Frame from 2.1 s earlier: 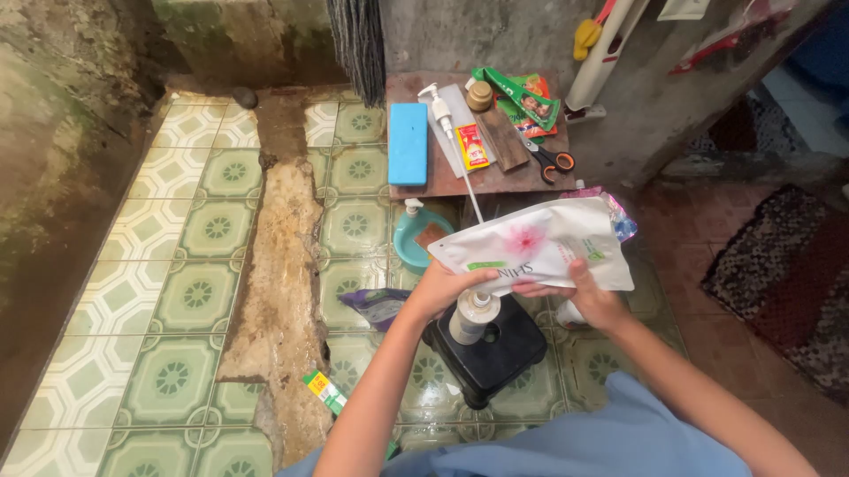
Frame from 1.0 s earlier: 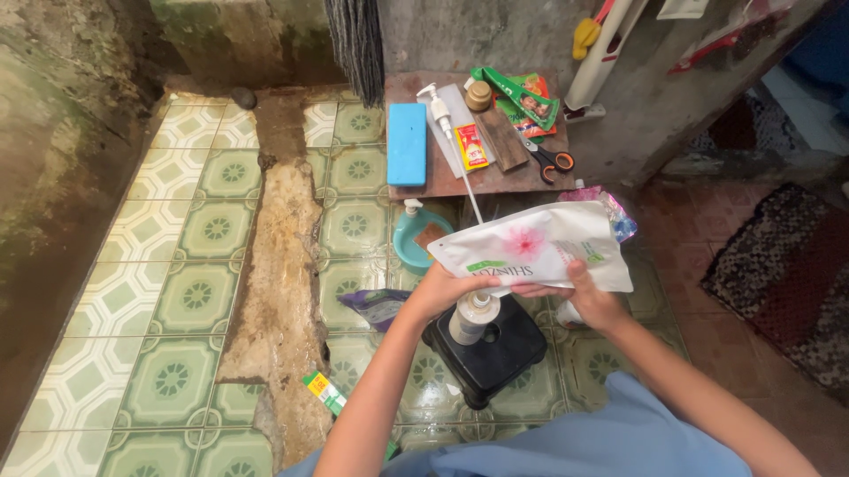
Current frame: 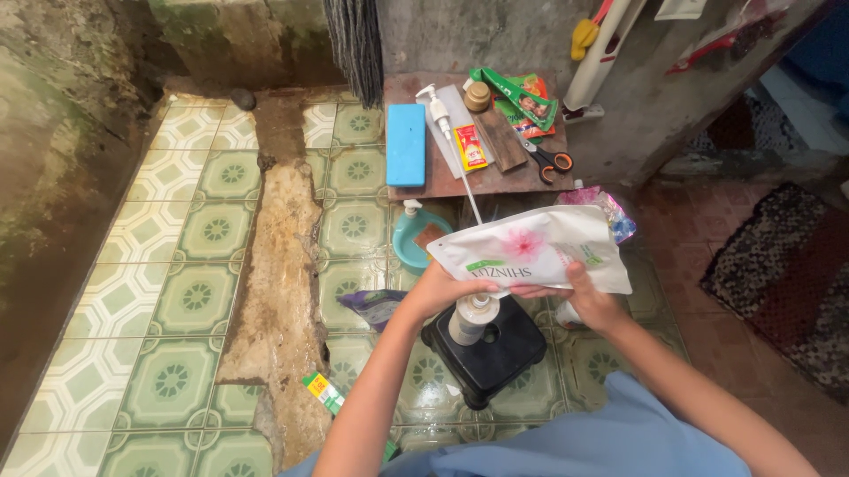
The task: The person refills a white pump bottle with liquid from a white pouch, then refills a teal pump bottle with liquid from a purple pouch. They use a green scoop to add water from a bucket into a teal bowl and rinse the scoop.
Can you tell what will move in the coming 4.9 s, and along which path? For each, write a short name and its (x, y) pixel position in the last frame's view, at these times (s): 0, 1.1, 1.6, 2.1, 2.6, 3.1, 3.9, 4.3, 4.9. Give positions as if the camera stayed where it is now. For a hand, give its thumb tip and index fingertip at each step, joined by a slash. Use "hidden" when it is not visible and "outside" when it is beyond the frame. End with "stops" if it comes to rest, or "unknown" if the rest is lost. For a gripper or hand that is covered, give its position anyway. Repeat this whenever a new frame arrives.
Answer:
white Shinzui refill pouch: (533, 250) (529, 255) (533, 247) (590, 185) (585, 252) (572, 270) (570, 281) stops
left hand: (494, 289)/(493, 255) (492, 286)/(489, 256) (486, 281)/(485, 254) (450, 252)/(464, 249) (535, 265)/(536, 237) (585, 340)/(542, 273) (568, 307)/(556, 275) (564, 304)/(558, 272) (547, 296)/(547, 267)
right hand: (574, 264)/(539, 249) (570, 269)/(550, 260) (576, 262)/(532, 255) (632, 219)/(584, 210) (630, 290)/(620, 243) (619, 287)/(593, 276) (519, 238)/(531, 229) (511, 242)/(520, 231) (509, 249)/(511, 238)

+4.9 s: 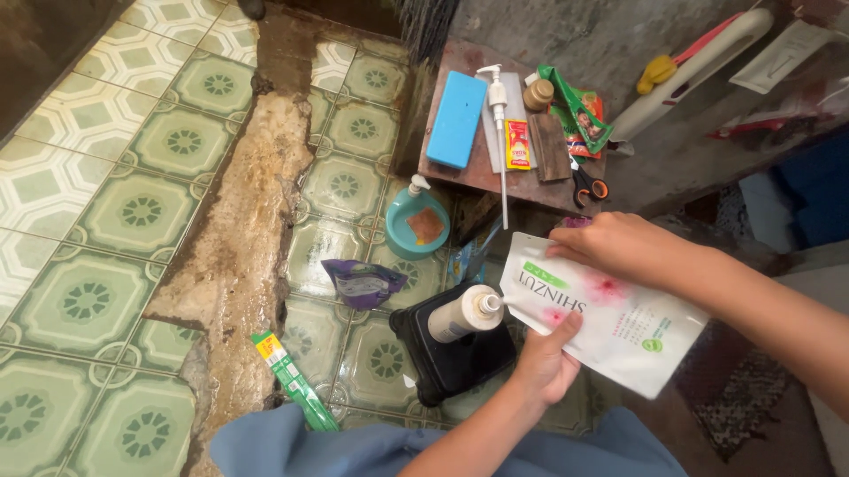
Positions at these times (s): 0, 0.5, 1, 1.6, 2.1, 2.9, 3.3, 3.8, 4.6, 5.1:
left hand: (577, 316)/(574, 286) (578, 322)/(569, 292) (568, 314)/(562, 290) (554, 306)/(550, 285) (542, 300)/(544, 279) (534, 300)/(539, 280) (524, 294)/(543, 279) (523, 291)/(547, 274) (516, 290)/(550, 274) (512, 291)/(549, 274)
right hand: (556, 259)/(554, 247) (556, 261)/(561, 254) (562, 260)/(560, 259) stops

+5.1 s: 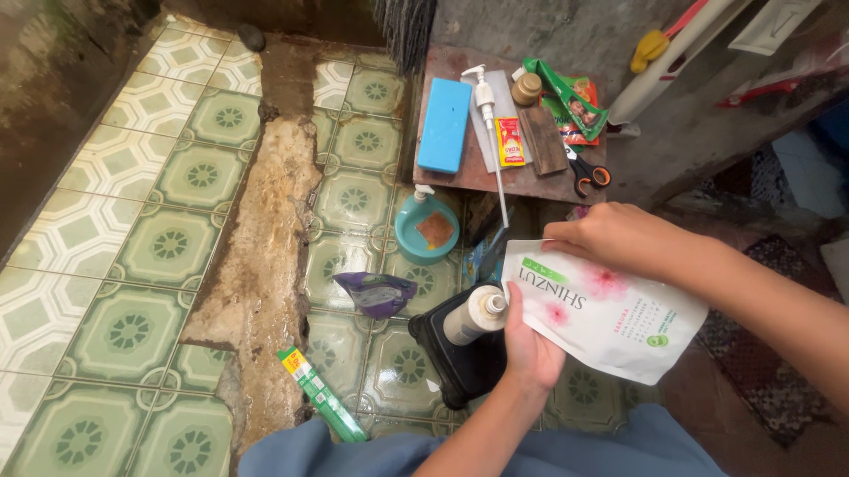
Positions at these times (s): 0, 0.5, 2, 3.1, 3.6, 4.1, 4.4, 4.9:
white Shinzui refill pouch: (602, 307) (597, 306) (560, 244) (612, 260) (592, 261) (587, 286) (584, 284) (587, 294)
left hand: (509, 284)/(547, 263) (522, 290)/(553, 272) (547, 320)/(540, 263) (574, 327)/(578, 315) (553, 319)/(550, 316) (548, 326)/(542, 325) (552, 337)/(551, 332) (559, 337)/(565, 333)
right hand: (551, 253)/(555, 249) (555, 251)/(557, 249) (572, 319)/(566, 257) (624, 317)/(607, 303) (598, 309)/(582, 293) (595, 323)/(578, 305) (592, 341)/(582, 292) (609, 319)/(593, 318)

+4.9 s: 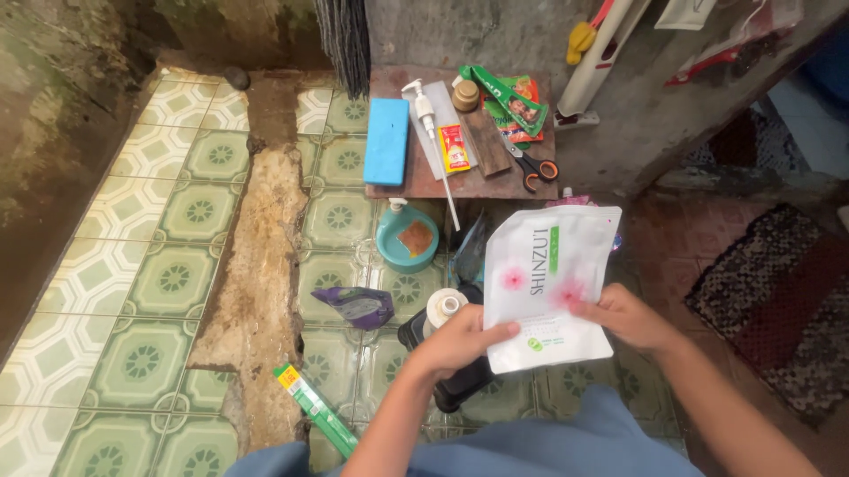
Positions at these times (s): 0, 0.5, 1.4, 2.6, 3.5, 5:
white Shinzui refill pouch: (548, 286) (549, 283) (565, 309) (556, 306) stops
left hand: (516, 330)/(526, 326) (535, 328)/(543, 321) (551, 343)/(555, 323) (548, 331)/(540, 302) (547, 323)/(542, 297) (524, 307)/(524, 284)
right hand: (575, 308)/(563, 309) (571, 301)/(559, 279) (571, 302)/(563, 301) (528, 292)/(541, 290) (515, 255)/(533, 242) (505, 260)/(503, 251)

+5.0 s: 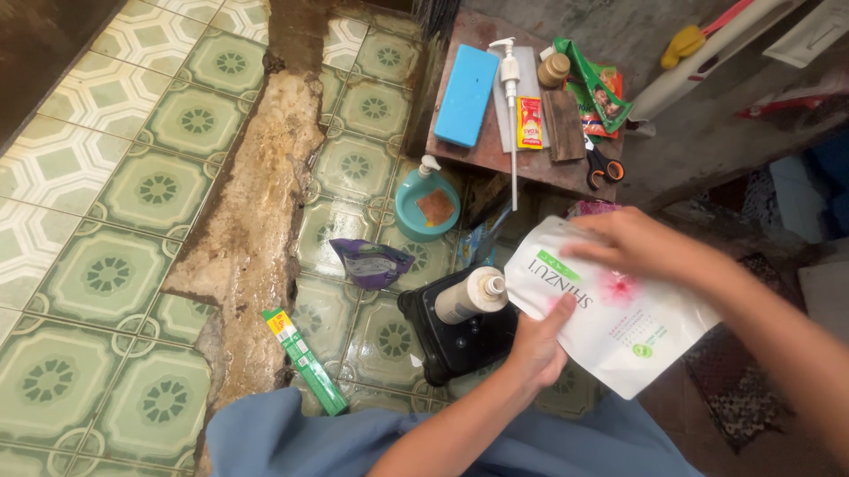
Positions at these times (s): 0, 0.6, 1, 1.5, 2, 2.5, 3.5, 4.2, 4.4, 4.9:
left hand: (571, 299)/(567, 276) (561, 290)/(564, 270) (560, 289)/(562, 269) (556, 286)/(558, 266) (552, 284)/(554, 264) (554, 285)/(557, 265) (546, 278)/(550, 263) (552, 285)/(555, 268) (549, 282)/(552, 265) (541, 278)/(548, 262)
right hand: (569, 247)/(564, 237) (580, 271)/(584, 270) (578, 264)/(590, 270) (574, 254)/(591, 263) (569, 259)/(595, 258) (561, 252)/(566, 246) (555, 249)/(563, 245) (560, 263)/(517, 218) (565, 284)/(521, 246) (551, 271)/(530, 253)

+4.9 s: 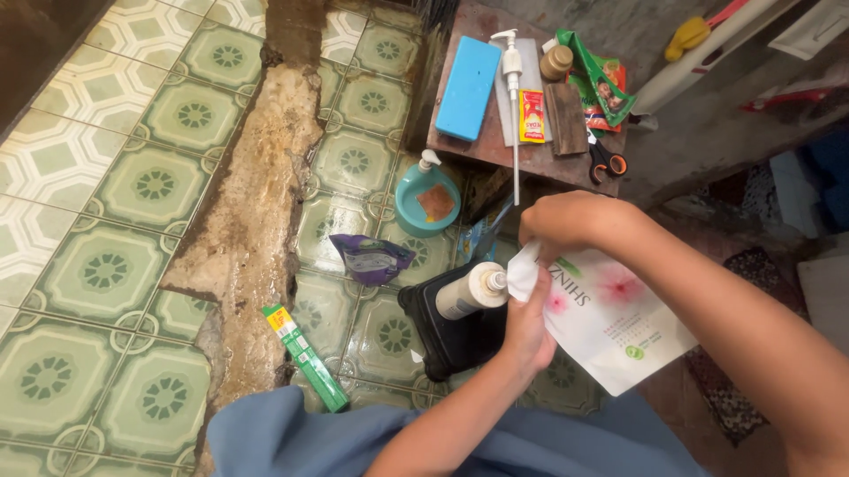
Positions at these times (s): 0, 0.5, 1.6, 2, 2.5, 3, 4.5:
white Shinzui refill pouch: (605, 305) (602, 302) (601, 297) (597, 297) (591, 294) (595, 296) (555, 304)
left hand: (542, 272)/(549, 257) (532, 270)/(546, 252) (518, 271)/(551, 255) (512, 271)/(552, 253) (506, 271)/(543, 252) (512, 269)/(550, 252) (450, 306)/(457, 252)
right hand: (552, 265)/(531, 247) (542, 262)/(527, 242) (532, 265)/(524, 251) (527, 263)/(516, 256) (519, 260)/(513, 250) (526, 259)/(522, 248) (559, 301)/(567, 291)

